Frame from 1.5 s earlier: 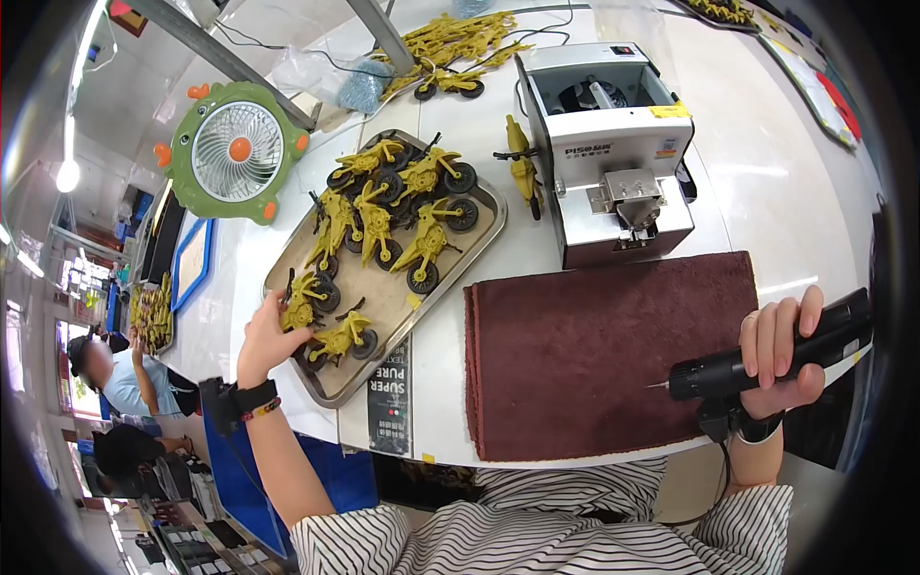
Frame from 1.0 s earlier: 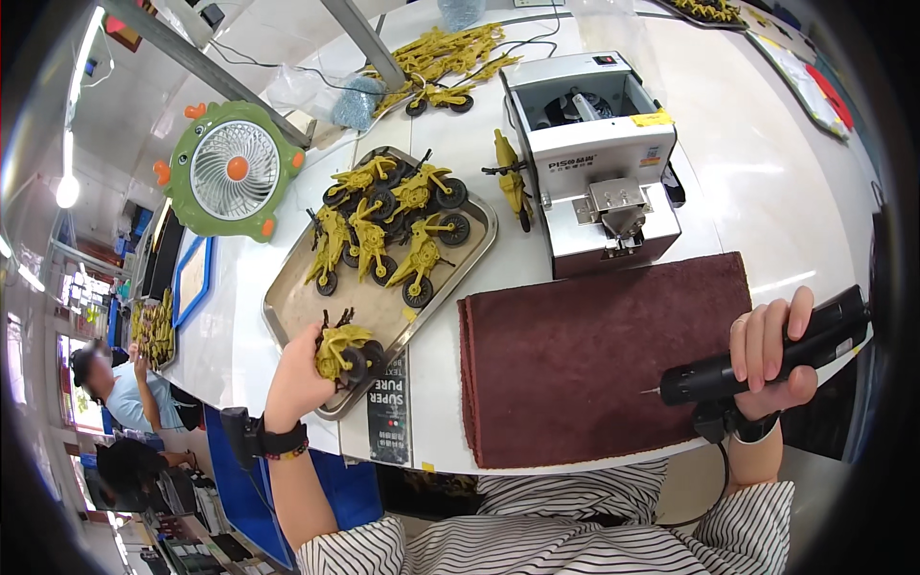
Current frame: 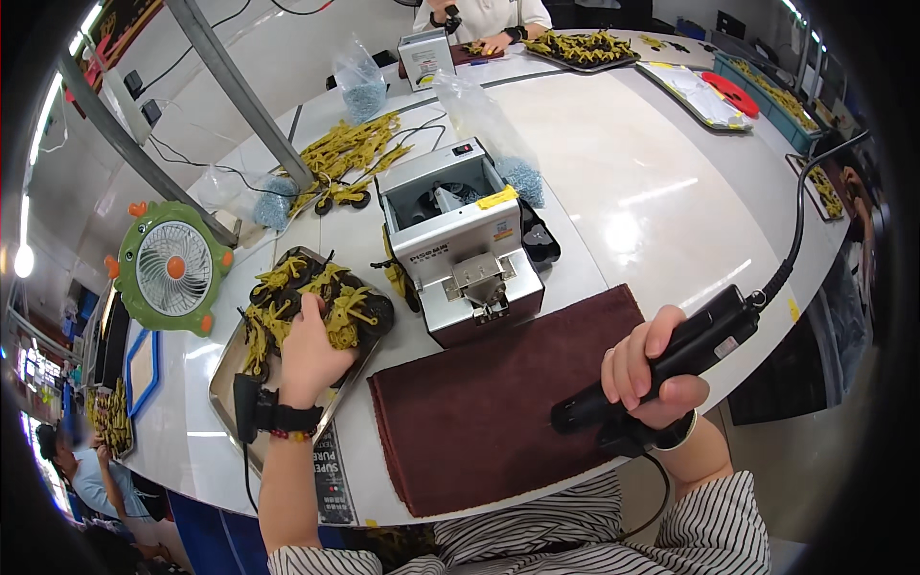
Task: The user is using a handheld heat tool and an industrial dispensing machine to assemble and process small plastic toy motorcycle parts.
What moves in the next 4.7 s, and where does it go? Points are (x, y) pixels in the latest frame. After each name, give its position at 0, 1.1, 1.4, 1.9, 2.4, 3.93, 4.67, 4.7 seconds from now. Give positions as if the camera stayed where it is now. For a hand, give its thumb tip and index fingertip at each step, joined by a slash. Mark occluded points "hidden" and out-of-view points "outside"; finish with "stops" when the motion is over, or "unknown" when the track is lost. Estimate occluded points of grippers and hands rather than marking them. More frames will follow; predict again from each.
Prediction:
black electric screwdriver: (661, 362) (664, 356) (661, 360) (666, 359) (744, 392) (754, 432) (738, 431) (738, 430)
yellow toy motorcycle: (305, 319) (442, 377) (445, 385) (445, 385) (541, 351) stops
yellow toy motorcycle: (354, 313) (439, 361) (442, 383) stops
yellow toy motorcycle: (339, 319) (433, 400) (444, 466) (447, 454) hidden (561, 409) stops
yellow toy motorcycle: (346, 309) (450, 393) (471, 459) (481, 452) (483, 439) stops
left hand: (351, 345)/(318, 306) (419, 410)/(411, 371) (436, 481)/(428, 438) (432, 479)/(421, 442) (544, 380)/(528, 341) (546, 463)/(559, 363) (482, 452)/(470, 374) (481, 451)/(470, 373)
right hand: (670, 393)/(659, 341) (695, 378)/(682, 323) (697, 379)/(682, 325) (705, 380)/(691, 320) (795, 397)/(799, 357) (792, 438)/(800, 407) (781, 434)/(789, 401) (781, 433)/(789, 401)

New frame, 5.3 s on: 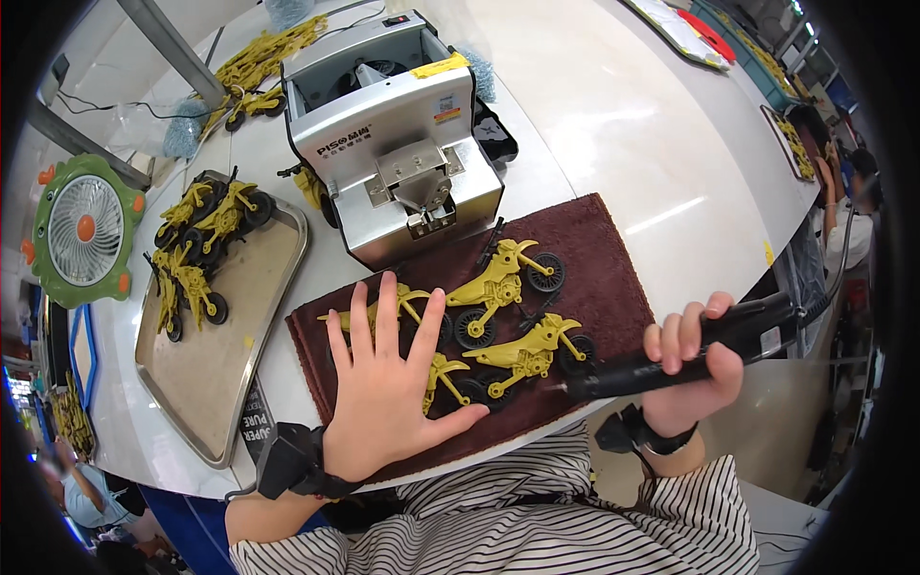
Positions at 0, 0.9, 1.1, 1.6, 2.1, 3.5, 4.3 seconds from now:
black electric screwdriver: (687, 354) (642, 120) (561, 58) (483, 79) (621, 221) (509, 60) (597, 151)
left hand: (479, 412)/(436, 296) (520, 378)/(532, 309) (518, 372)/(528, 311) (522, 372)/(530, 309) (517, 374)/(519, 312) (518, 369)/(509, 288) (518, 370)/(514, 288)
right hand: (719, 352)/(714, 300) (780, 19)/outside outside (424, 32)/outside (598, 219)/(626, 147) outside (559, 151)/(568, 98)

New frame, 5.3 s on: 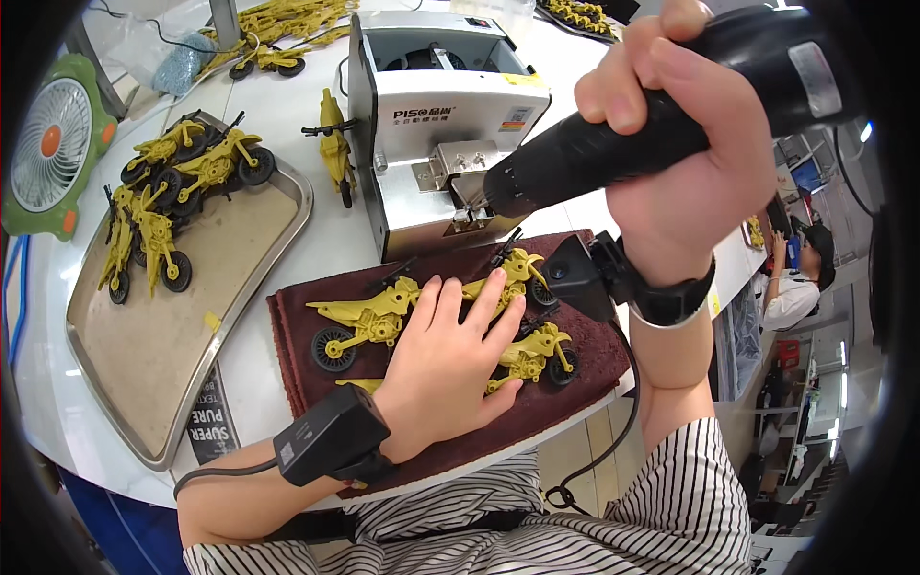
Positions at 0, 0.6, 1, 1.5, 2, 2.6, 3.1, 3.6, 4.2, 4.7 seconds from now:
black electric screwdriver: (664, 122) (723, 252) (697, 250) (686, 249) (793, 228) (657, 109) (659, 255) (632, 296) (642, 300) (643, 127)
left hand: (511, 379)/(520, 302) (512, 381)/(523, 305) (507, 381)/(520, 305) (510, 382)/(522, 304) (551, 400)/(547, 299) (576, 384)/(556, 291) (581, 389)/(556, 300) (584, 340)/(570, 276) (576, 356)/(553, 278) (580, 371)/(555, 294)
right hand: (729, 64)/(693, 11) (744, 238)/(750, 196) (696, 233)/(708, 198) (670, 242)/(688, 206) unknown

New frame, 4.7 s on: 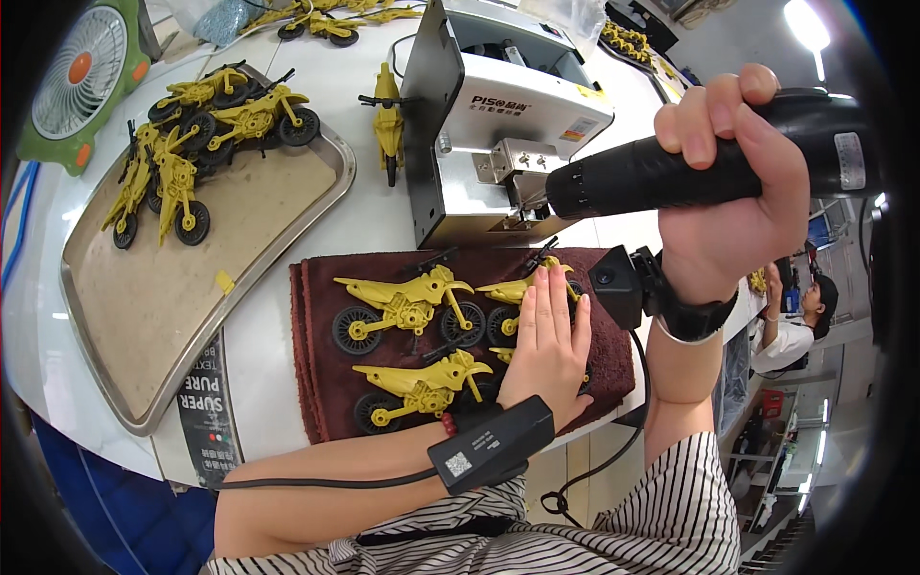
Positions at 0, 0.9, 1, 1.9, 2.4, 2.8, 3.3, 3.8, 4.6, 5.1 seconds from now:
black electric screwdriver: (707, 161) (654, 222) (650, 228) (773, 274) (691, 245) (700, 248) (708, 256) (729, 280) (713, 236) (703, 230)
yellow toy motorcycle: (520, 292) (520, 292) (520, 292) (523, 287) (562, 296) (514, 371) (508, 324) (506, 314) (519, 299) (526, 296)
left hand: (586, 386)/(575, 307) (588, 391)/(574, 321) (588, 393)/(573, 328) (599, 367)/(585, 281) (586, 319)/(594, 277) (546, 372)/(582, 346) (556, 337)/(535, 302) (510, 336)/(508, 296) (512, 331)/(515, 288) (516, 327)/(517, 287)
right hand: (751, 134)/(744, 86) (623, 230)/(634, 179) (604, 237)/(622, 182) (831, 277)/(835, 227) (696, 227)/(691, 206) (701, 233)/(689, 211) (705, 245)/(698, 217) (766, 290)/(763, 251) (684, 264)/(708, 214) (656, 235)/(681, 201)

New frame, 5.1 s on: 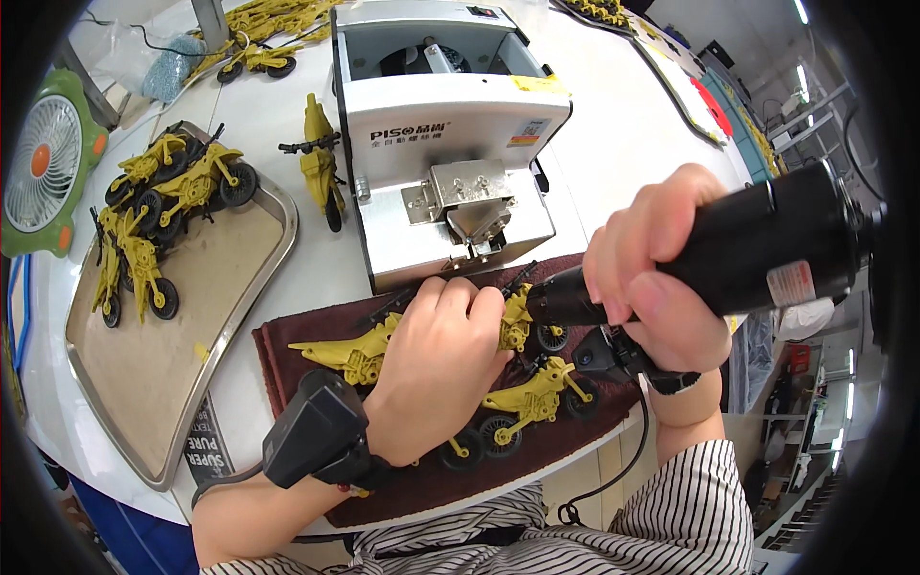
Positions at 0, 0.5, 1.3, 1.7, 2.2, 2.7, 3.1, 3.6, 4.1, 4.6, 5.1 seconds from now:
black electric screwdriver: (693, 262) (697, 264) (700, 249) (705, 247) (710, 250) (709, 251) (707, 286) (691, 337) (688, 417) (691, 442) (692, 429)
yellow toy motorcycle: (506, 319) (496, 316) (513, 379) (512, 381) (488, 325) (490, 320) (504, 308) stops
left hand: (497, 354)/(491, 316) (488, 349)/(480, 312) (461, 371)/(510, 345) (472, 365)/(498, 340) (486, 356)/(488, 280) (486, 354)/(487, 280) (512, 374)/(529, 293) (585, 437)/(564, 388) (554, 446)/(557, 417) (555, 463)/(565, 436) (547, 453)/(559, 391)
right hand: (625, 278)/(663, 219) (641, 268)/(645, 167) (707, 238)/(687, 202) (729, 255)/(687, 188) (768, 278)/(686, 169) (761, 253)/(695, 177) (774, 278)/(745, 215) (745, 326)/(717, 272) (710, 468)/(728, 426) (711, 483)/(726, 456) (718, 481)/(753, 449)

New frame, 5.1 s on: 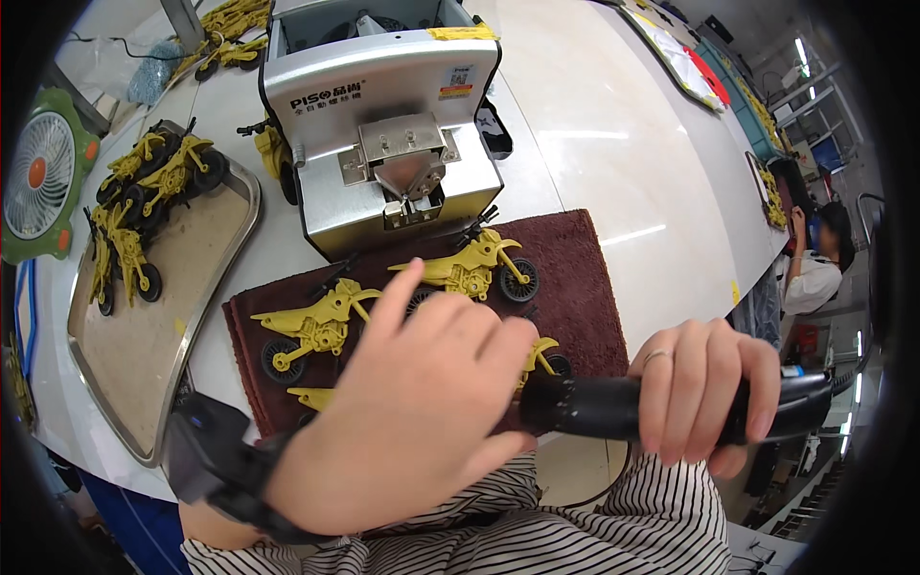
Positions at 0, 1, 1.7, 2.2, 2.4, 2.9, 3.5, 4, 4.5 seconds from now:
black electric screwdriver: (676, 408) (698, 223) (696, 208) (718, 138) (662, 68) (574, 76) (666, 427) (626, 443) (704, 191)
yellow toy motorcycle: (466, 269) (450, 321) (469, 268) stops
left hand: (511, 429)/(520, 359) (430, 359)/(452, 239) (482, 390)/(500, 336) (475, 396)/(478, 349) (474, 394)/(474, 345) (487, 393)/(484, 350) (472, 394)/(472, 351) (470, 392)/(469, 346) (479, 391)/(477, 353)
right hand: (707, 475)/(751, 437) (726, 199)/(709, 159) (691, 181)/(676, 143) unknown

